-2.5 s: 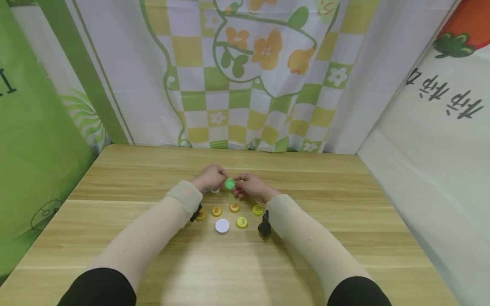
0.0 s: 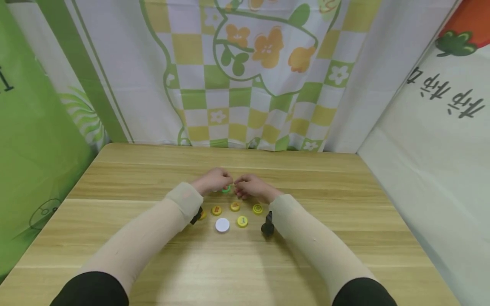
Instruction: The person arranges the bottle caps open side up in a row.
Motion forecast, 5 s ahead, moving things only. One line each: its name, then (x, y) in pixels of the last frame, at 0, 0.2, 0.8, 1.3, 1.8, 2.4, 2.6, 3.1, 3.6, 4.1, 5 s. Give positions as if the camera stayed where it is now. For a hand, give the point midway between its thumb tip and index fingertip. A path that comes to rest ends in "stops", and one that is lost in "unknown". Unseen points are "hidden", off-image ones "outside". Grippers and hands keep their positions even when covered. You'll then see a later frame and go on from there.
yellow bottle cap: (257, 209) (257, 209) (257, 209) (257, 209) (257, 208) (257, 208) (258, 207) (255, 197) (250, 189) (245, 183) (239, 182)
thin wooden stick: (237, 184) (241, 185) (256, 191) (263, 200) (263, 202) (263, 202) (264, 202) (262, 193) (257, 187) (255, 179) (249, 179)
thin wooden stick: (231, 182) (235, 184) (249, 193) (254, 199) (253, 202) (253, 203) (254, 202) (250, 192) (246, 187) (239, 179) (233, 178)
left hand: (236, 180) (239, 181) (252, 193) (259, 199) (260, 202) (261, 205) (261, 204) (257, 193) (253, 190) (246, 182) (241, 178)
right hand: (239, 184) (244, 186) (258, 193) (266, 203) (264, 208) (262, 210) (262, 210) (259, 199) (256, 191) (253, 181) (247, 181)

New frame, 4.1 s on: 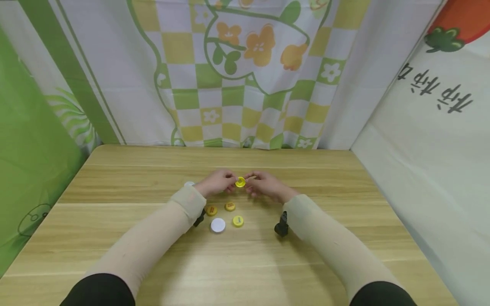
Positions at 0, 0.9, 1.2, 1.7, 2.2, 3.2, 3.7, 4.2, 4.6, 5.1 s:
yellow bottle cap: (240, 182) (234, 182) (232, 183) (231, 185) stops
thin wooden stick: (250, 178) (244, 179) (242, 180) (241, 183) (242, 183) (241, 184) (240, 184) (240, 183) (239, 183) (227, 189)
thin wooden stick: (234, 178) (228, 178) (227, 178) (227, 180) (228, 181) (226, 181) (226, 182) (223, 182) (217, 182) (212, 189)
left hand: (241, 181) (236, 178) (234, 178) (233, 181) (235, 182) (231, 178) (232, 179) (228, 178) (222, 180) (217, 187)
right hand: (249, 180) (242, 181) (240, 183) (238, 185) (239, 185) (239, 186) (238, 186) (238, 187) (237, 186) (225, 192)

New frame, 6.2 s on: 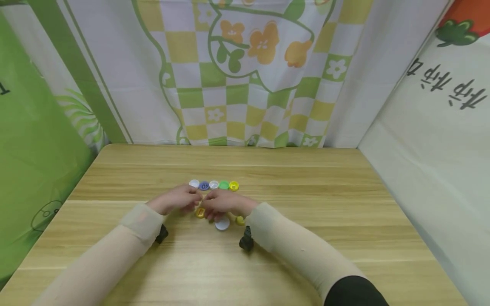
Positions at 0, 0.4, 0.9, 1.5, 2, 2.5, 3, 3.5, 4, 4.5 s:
orange bottle cap: (200, 212) (200, 213) (198, 212) (201, 205) (203, 199) (207, 192) (216, 190) (220, 186) (225, 182) (229, 183)
thin wooden stick: (205, 201) (205, 204) (206, 205) (208, 199) (209, 195) (213, 189) (223, 185) (230, 181) (234, 178) (238, 178)
thin wooden stick: (200, 201) (199, 204) (199, 205) (198, 200) (199, 194) (203, 188) (212, 184) (215, 181) (219, 177) (224, 178)
left hand: (205, 200) (203, 204) (204, 206) (205, 200) (206, 196) (209, 192) (219, 187) (221, 182) (225, 179) (231, 179)
right hand: (206, 208) (207, 208) (205, 212) (208, 207) (209, 202) (213, 195) (223, 190) (228, 184) (232, 180) (236, 181)

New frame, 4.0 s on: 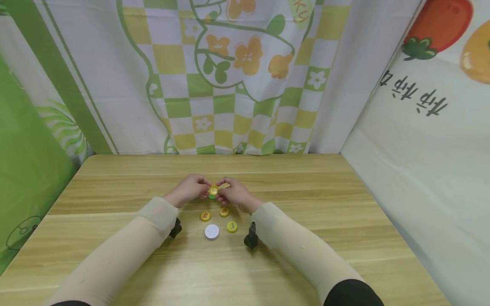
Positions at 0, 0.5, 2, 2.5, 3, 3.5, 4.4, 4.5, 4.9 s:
orange bottle cap: (214, 190) (218, 191) (234, 191) stops
thin wooden stick: (223, 186) (227, 186) (242, 186) (241, 190) (240, 189) (240, 188) (237, 186) (233, 186) (222, 194)
thin wooden stick: (207, 185) (213, 186) (230, 186) (230, 189) (230, 188) (230, 188) (221, 185) (219, 186) (211, 194)
left hand: (214, 187) (220, 186) (235, 184) (235, 188) (235, 189) (235, 188) (225, 185) (224, 185) (216, 192)
right hand: (221, 188) (225, 188) (242, 189) (241, 191) (240, 191) (241, 191) (237, 188) (234, 189) (223, 198)

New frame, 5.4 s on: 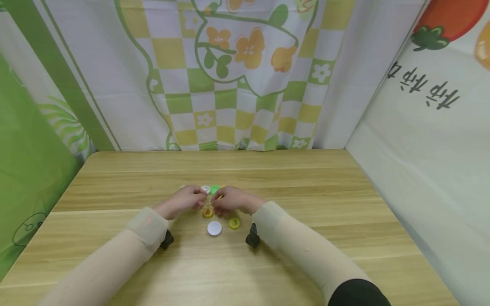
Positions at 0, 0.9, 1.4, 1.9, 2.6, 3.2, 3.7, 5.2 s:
orange bottle cap: (207, 212) (208, 211) (208, 210) (208, 206) (212, 193) (219, 184) (226, 183) (242, 185)
thin wooden stick: (216, 200) (214, 203) (213, 203) (215, 200) (219, 191) (228, 182) (235, 179) (250, 181)
thin wooden stick: (206, 200) (206, 204) (205, 204) (205, 200) (207, 190) (213, 181) (220, 179) (239, 180)
left hand: (211, 197) (211, 205) (212, 207) (212, 201) (214, 190) (218, 182) (226, 179) (245, 180)
right hand: (216, 204) (215, 209) (215, 210) (214, 209) (217, 197) (226, 186) (234, 182) (250, 185)

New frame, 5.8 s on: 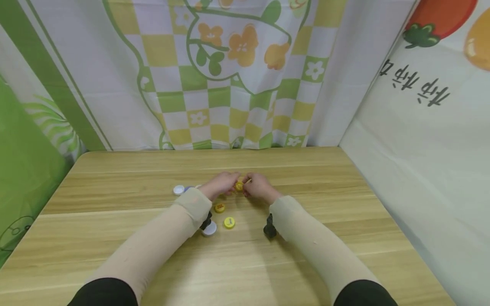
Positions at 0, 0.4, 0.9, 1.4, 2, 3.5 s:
thin wooden stick: (247, 181) (245, 181) (246, 180) (245, 181) (246, 182) (226, 198)
thin wooden stick: (238, 178) (240, 178) (239, 176) (239, 179) (235, 179) (218, 199)
left hand: (242, 179) (242, 177) (242, 176) (241, 178) (240, 175) (222, 199)
right hand: (248, 186) (248, 186) (248, 186) (248, 187) (249, 187) (229, 203)

